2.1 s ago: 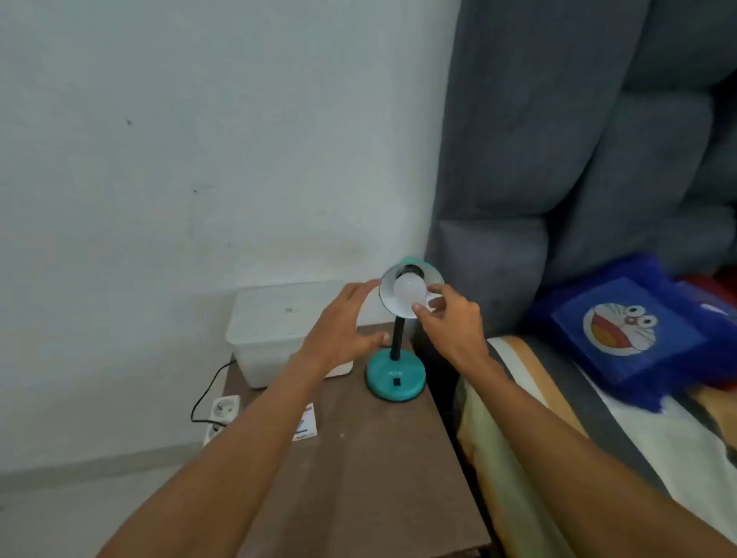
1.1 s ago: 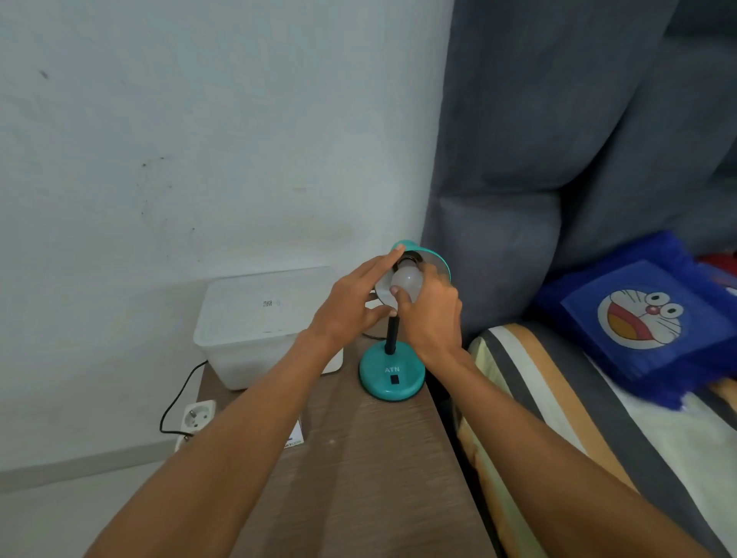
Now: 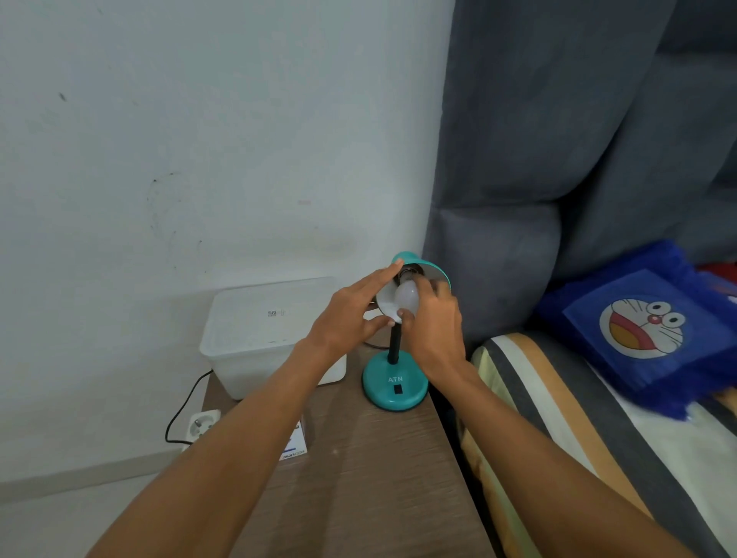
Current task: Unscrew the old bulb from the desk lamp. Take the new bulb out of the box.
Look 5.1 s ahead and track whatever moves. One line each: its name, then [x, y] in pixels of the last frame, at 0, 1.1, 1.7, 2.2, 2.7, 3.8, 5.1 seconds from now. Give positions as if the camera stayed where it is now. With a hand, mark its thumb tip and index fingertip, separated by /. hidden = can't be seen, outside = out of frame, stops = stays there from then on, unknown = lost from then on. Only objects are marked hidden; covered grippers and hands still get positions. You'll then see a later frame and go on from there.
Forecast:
white light bulb (old): [408, 295] [408, 294] [406, 295] [409, 294] [411, 292] [362, 391] hidden
purple and white bulb carton: [295, 441] [295, 441] [295, 441] [295, 441] [295, 441] [295, 441] [279, 428]
left hand: [393, 323]/[397, 263] [392, 322]/[398, 264] [393, 320]/[396, 263] [392, 321]/[396, 264] [394, 321]/[397, 264] [316, 393]/[292, 341] [289, 444]/[264, 390]
right hand: [403, 311]/[415, 276] [401, 304]/[419, 274] [393, 304]/[418, 272] [395, 303]/[421, 277] [400, 301]/[425, 276] [365, 383]/[379, 345] [282, 419]/[271, 404]

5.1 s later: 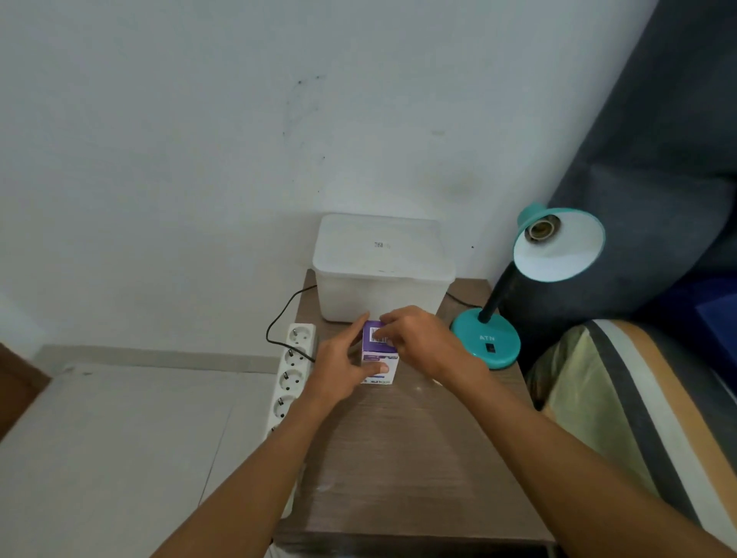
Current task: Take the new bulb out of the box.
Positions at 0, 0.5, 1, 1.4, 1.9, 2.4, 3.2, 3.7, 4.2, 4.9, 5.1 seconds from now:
white light bulb (new): hidden hidden [379, 337] [379, 337] [377, 334] [376, 337] [426, 341] [430, 359] [428, 364] [424, 372] [426, 371]
left hand: [385, 370]/[364, 316] [386, 372]/[365, 315] [384, 370]/[362, 308] [386, 369]/[369, 309] [387, 374]/[369, 310] [387, 375]/[370, 310] [389, 372]/[367, 309] [388, 373]/[375, 319] [388, 373]/[371, 318] [386, 367]/[381, 325] [382, 360]/[379, 318]
right hand: [385, 345]/[375, 330] [382, 348]/[376, 330] [394, 301]/[392, 297] [384, 315]/[392, 299] [372, 333]/[380, 327] [370, 337]/[373, 331] [422, 288]/[416, 296] [407, 327]/[404, 319] [395, 348]/[396, 334] [393, 346]/[408, 334] [416, 339]/[415, 342]

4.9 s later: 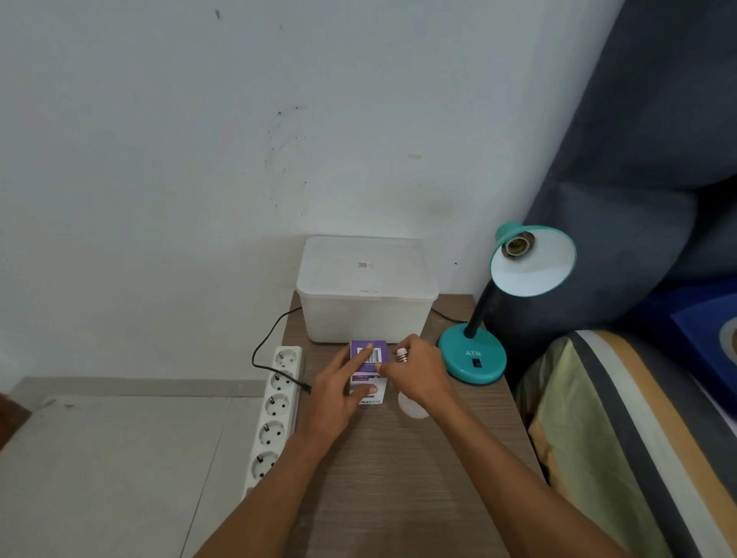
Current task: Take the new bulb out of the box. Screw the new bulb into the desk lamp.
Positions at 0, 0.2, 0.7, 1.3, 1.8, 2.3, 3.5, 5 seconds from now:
white light bulb (new): [410, 391] [412, 389] [449, 372] [573, 291] [551, 271] [536, 268] [540, 264] [533, 263]
purple and white bulb carton: [368, 372] [366, 365] [370, 347] [377, 329] stops
left hand: [373, 388]/[366, 345] [368, 380]/[364, 338] [370, 362]/[366, 319] [505, 336]/[502, 250] [524, 299]/[534, 222] [518, 293]/[534, 225] stops
right hand: [379, 366]/[393, 353] [401, 358]/[401, 361] [447, 339]/[458, 328] [562, 279]/[568, 260] [537, 282]/[564, 249] [530, 290]/[551, 250] [540, 257]/[559, 246] [541, 257]/[561, 258]

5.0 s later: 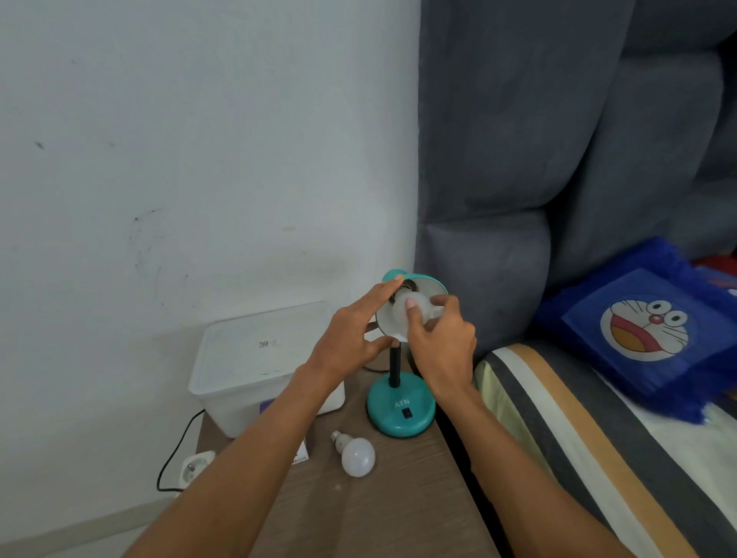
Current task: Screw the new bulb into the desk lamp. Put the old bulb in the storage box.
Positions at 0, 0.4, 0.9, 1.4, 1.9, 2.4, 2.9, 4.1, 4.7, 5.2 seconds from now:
white storage box lid: [265, 344] [265, 344] [265, 344] [265, 344] [265, 344] [265, 344] [265, 344] [260, 362] outside outside
left hand: [403, 337]/[398, 277] [403, 336]/[397, 278] [401, 338]/[398, 278] [401, 337]/[397, 278] [400, 339]/[398, 277] [401, 340]/[395, 272] [265, 365]/[216, 317] [250, 431]/[183, 361] outside outside
right hand: [410, 305]/[432, 298] [400, 309]/[415, 295] [396, 313]/[424, 291] [396, 311]/[428, 290] [418, 295]/[439, 301] [410, 294]/[436, 289] [276, 340]/[312, 304] [274, 416]/[340, 337] outside/[411, 547] outside/[400, 555]

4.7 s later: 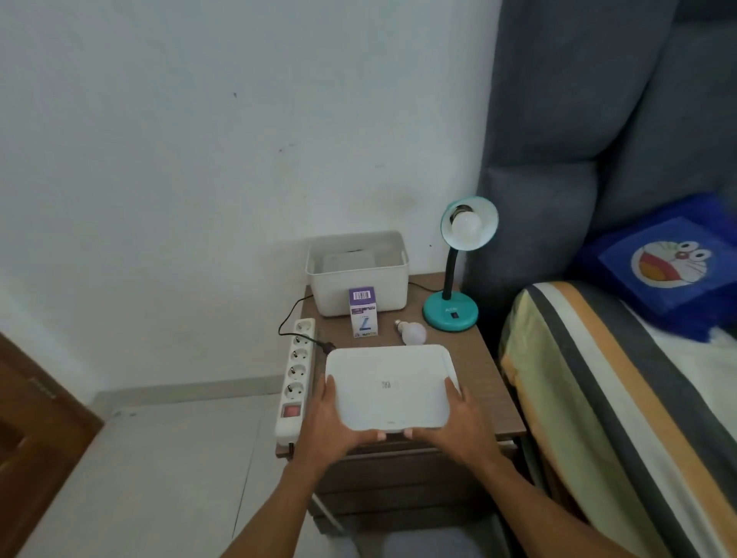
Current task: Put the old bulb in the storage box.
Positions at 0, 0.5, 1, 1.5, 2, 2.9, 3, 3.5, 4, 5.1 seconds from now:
white light bulb (old): [411, 333] [411, 333] [409, 326] [407, 326] [376, 247] [358, 267] [358, 267] [358, 267] [358, 267] hidden
white storage box lid: [389, 387] [389, 401] [390, 403] [390, 403] [390, 403] [390, 403] [390, 403] [390, 403] [391, 412] [357, 244]
left hand: [389, 431]/[328, 372] [391, 421]/[332, 381] [343, 279]/[306, 264] [348, 267]/[311, 253] [347, 266]/[304, 254] [348, 264]/[302, 252] [347, 269]/[298, 254] [373, 378]/[344, 355] [386, 429]/[339, 388] [349, 257]/[315, 236]
right hand: [404, 428]/[449, 373] [404, 418]/[441, 382] [402, 328]/[417, 312] [400, 329]/[408, 312] [369, 256]/[379, 237] [361, 258]/[371, 244] [370, 256]/[380, 242] [409, 371]/[428, 346] [413, 422]/[446, 384] [375, 247]/[403, 228]

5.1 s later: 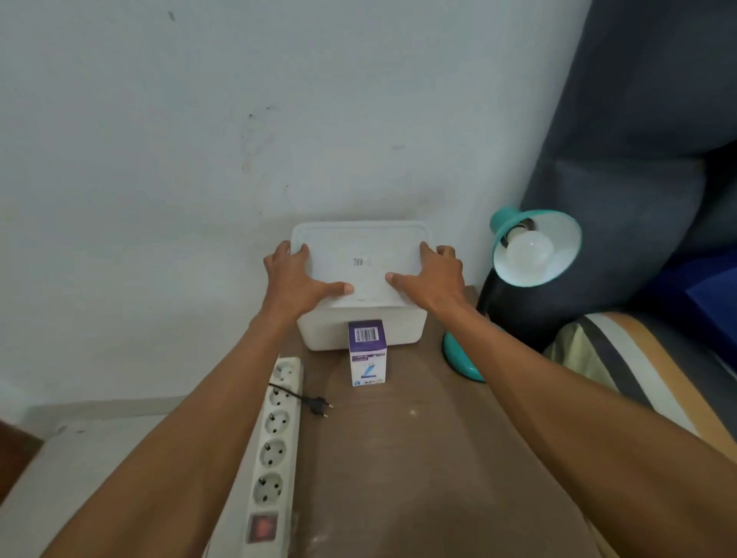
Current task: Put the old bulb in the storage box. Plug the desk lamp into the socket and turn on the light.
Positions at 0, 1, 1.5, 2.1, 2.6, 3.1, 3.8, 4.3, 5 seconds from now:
black power plug with cord: [318, 405] [318, 405] [318, 405] [313, 408] [280, 381] [279, 394] stops
left hand: [352, 284]/[301, 247] [344, 284]/[302, 259] [305, 355]/[257, 311] [304, 465]/[275, 414] [303, 461]/[272, 404] [303, 462]/[271, 400] [306, 461]/[273, 405] [451, 507]/[413, 410] [502, 445]/[472, 357]
right hand: [389, 271]/[428, 241] [383, 271]/[414, 248] [322, 304]/[325, 288] [303, 416]/[302, 403] [270, 381]/[268, 371] [273, 392]/[273, 387] [284, 403]/[291, 384] [461, 435]/[477, 398] [483, 394]/[492, 359]

